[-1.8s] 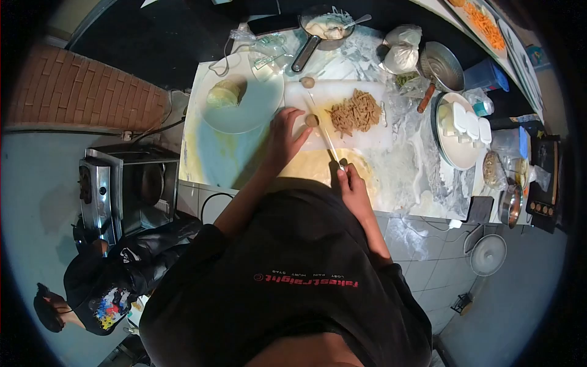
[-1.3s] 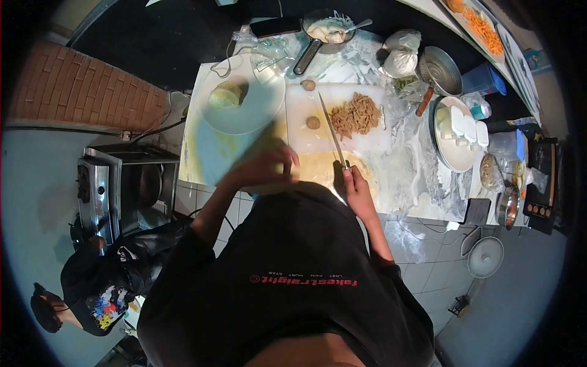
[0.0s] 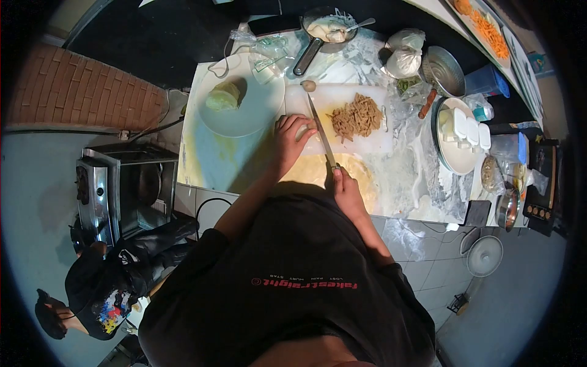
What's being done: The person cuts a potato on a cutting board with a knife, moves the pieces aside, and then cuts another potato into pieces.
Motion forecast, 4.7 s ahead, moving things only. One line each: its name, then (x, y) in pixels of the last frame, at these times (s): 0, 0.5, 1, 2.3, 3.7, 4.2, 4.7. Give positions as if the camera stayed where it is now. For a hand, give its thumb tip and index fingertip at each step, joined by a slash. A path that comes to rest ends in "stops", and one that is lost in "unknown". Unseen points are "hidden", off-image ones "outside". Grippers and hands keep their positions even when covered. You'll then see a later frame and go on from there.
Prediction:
kitchen knife: (326, 142) (325, 141) (323, 142) (330, 147) (332, 157) (328, 151) (327, 152)
right hand: (335, 171)/(335, 169) (334, 169)/(334, 166) (333, 170)/(335, 167) (342, 175)/(347, 173) (342, 183)/(345, 181) (340, 179)/(344, 177) (339, 178)/(343, 178)

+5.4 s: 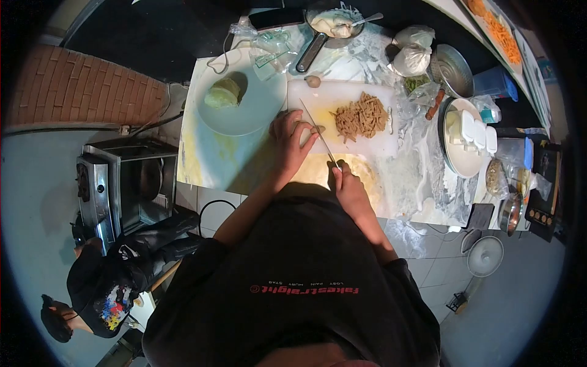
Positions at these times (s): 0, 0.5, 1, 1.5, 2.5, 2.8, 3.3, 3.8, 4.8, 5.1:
kitchen knife: (325, 144) (338, 147) (342, 165) (331, 142) (329, 155) (329, 156) (328, 156) (324, 157) (330, 158) (331, 163)
small round brown potato: (316, 129) (313, 117) (305, 121) (297, 125) (311, 131) (311, 131) (314, 129) (313, 128) (308, 128) (308, 128)
small brown potato piece: hidden (321, 128) (321, 128) (305, 103) (304, 104) (304, 104) (304, 104) (304, 104) (301, 114) (307, 112)
small brown potato piece: hidden hidden (314, 117) (304, 96) stops
left hand: (315, 136)/(309, 129) (315, 122)/(312, 114) (298, 127)/(293, 112) (296, 135)/(295, 117) (311, 138)/(306, 132) (312, 137)/(306, 130) (312, 137)/(309, 127) (312, 136)/(309, 127) (303, 128)/(302, 117) (306, 120)/(308, 109)
right hand: (336, 170)/(342, 167) (350, 178)/(352, 178) (355, 192)/(358, 189) (341, 165)/(344, 164) (342, 183)/(345, 184) (342, 183)/(345, 184) (337, 185)/(344, 187) (331, 186)/(339, 183) (345, 185)/(349, 184) (344, 187)/(345, 182)

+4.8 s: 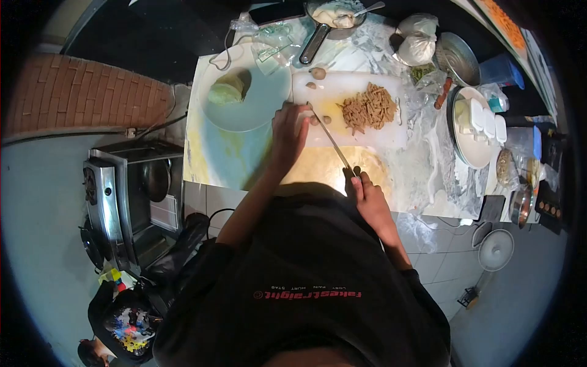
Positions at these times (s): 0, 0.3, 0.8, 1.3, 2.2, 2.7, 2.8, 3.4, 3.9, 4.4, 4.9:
kitchen knife: (338, 151) (340, 156) (342, 160) (350, 158) (344, 154) (334, 149) (339, 147) (338, 150) (337, 142) stops
small round brown potato: (315, 120) (315, 120) (315, 120) (315, 120) (309, 117) (306, 123) (312, 123) (318, 126) (323, 131) stops
small brown potato piece: (307, 106) (313, 104) (315, 104) (307, 92) stops
left hand: (310, 121)/(308, 109) (313, 113)/(314, 101) (310, 106)/(316, 97) (315, 100)/(314, 90) (312, 124)/(310, 109) (308, 132)/(309, 120) (312, 131)/(315, 121) (314, 127)/(316, 122) (314, 133)/(315, 125) (326, 138)/(326, 128) (307, 123)/(303, 109)
right hand: (355, 178)/(359, 177) (355, 180)/(355, 176) (359, 187)/(358, 184) (360, 187)/(362, 187) (356, 180)/(358, 179) (346, 174)/(352, 171) (352, 174)/(357, 172) (353, 178)/(356, 175) (349, 164)/(347, 171) (345, 163)/(341, 172) (355, 168)/(352, 176)

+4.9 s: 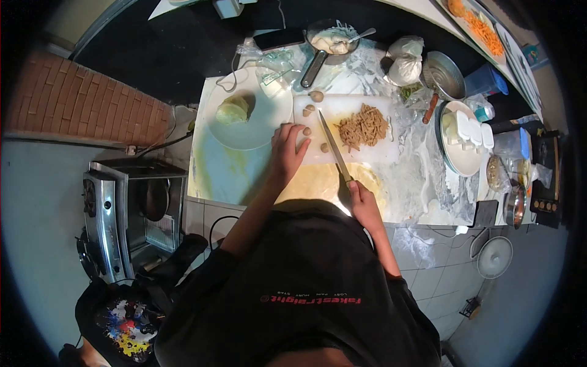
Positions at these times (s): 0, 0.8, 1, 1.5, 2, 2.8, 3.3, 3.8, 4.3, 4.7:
left hand: (308, 141)/(304, 128) (319, 148)/(315, 139) (323, 149)/(318, 139) (311, 139)/(309, 128) (327, 153)/(323, 141) (325, 147)/(323, 140) stops

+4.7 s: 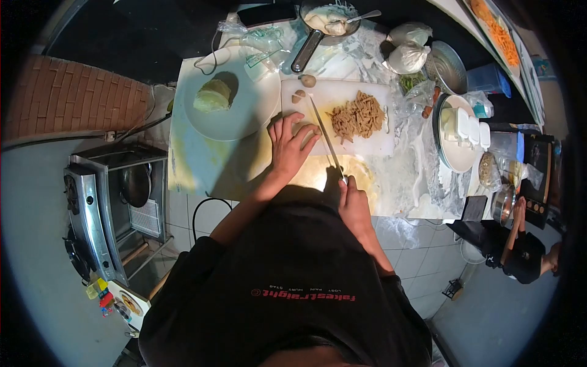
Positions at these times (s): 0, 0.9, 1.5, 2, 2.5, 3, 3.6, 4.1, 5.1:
right hand: (341, 182)/(345, 182) (341, 182)/(345, 182) (337, 181)/(343, 185) (333, 180)/(340, 180) (330, 178)/(338, 176) (334, 177)/(340, 177) (339, 182)/(344, 185) (337, 182)/(342, 187) (329, 172)/(337, 173)

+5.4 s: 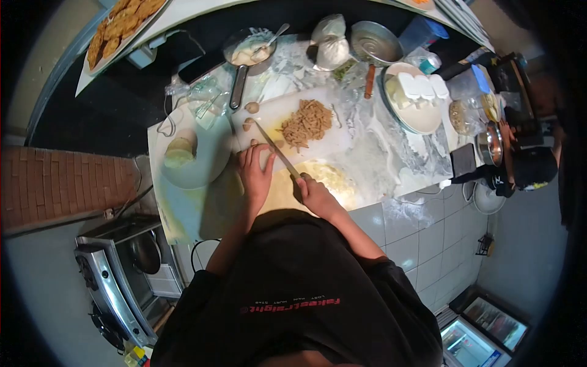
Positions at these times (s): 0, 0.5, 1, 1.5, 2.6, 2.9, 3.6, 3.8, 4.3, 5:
kitchen knife: (283, 160) (286, 163) (292, 169) (288, 163) (285, 166) (285, 166) (284, 166) (283, 164) (284, 162) (296, 173)
right hand: (299, 178)/(303, 183) (301, 184)/(307, 184) (309, 191)/(314, 192) (305, 189)/(311, 189) (301, 189)/(308, 191) (300, 188)/(307, 190) (296, 189)/(306, 189) (295, 188)/(305, 188) (298, 180)/(300, 183) (316, 196)/(321, 197)

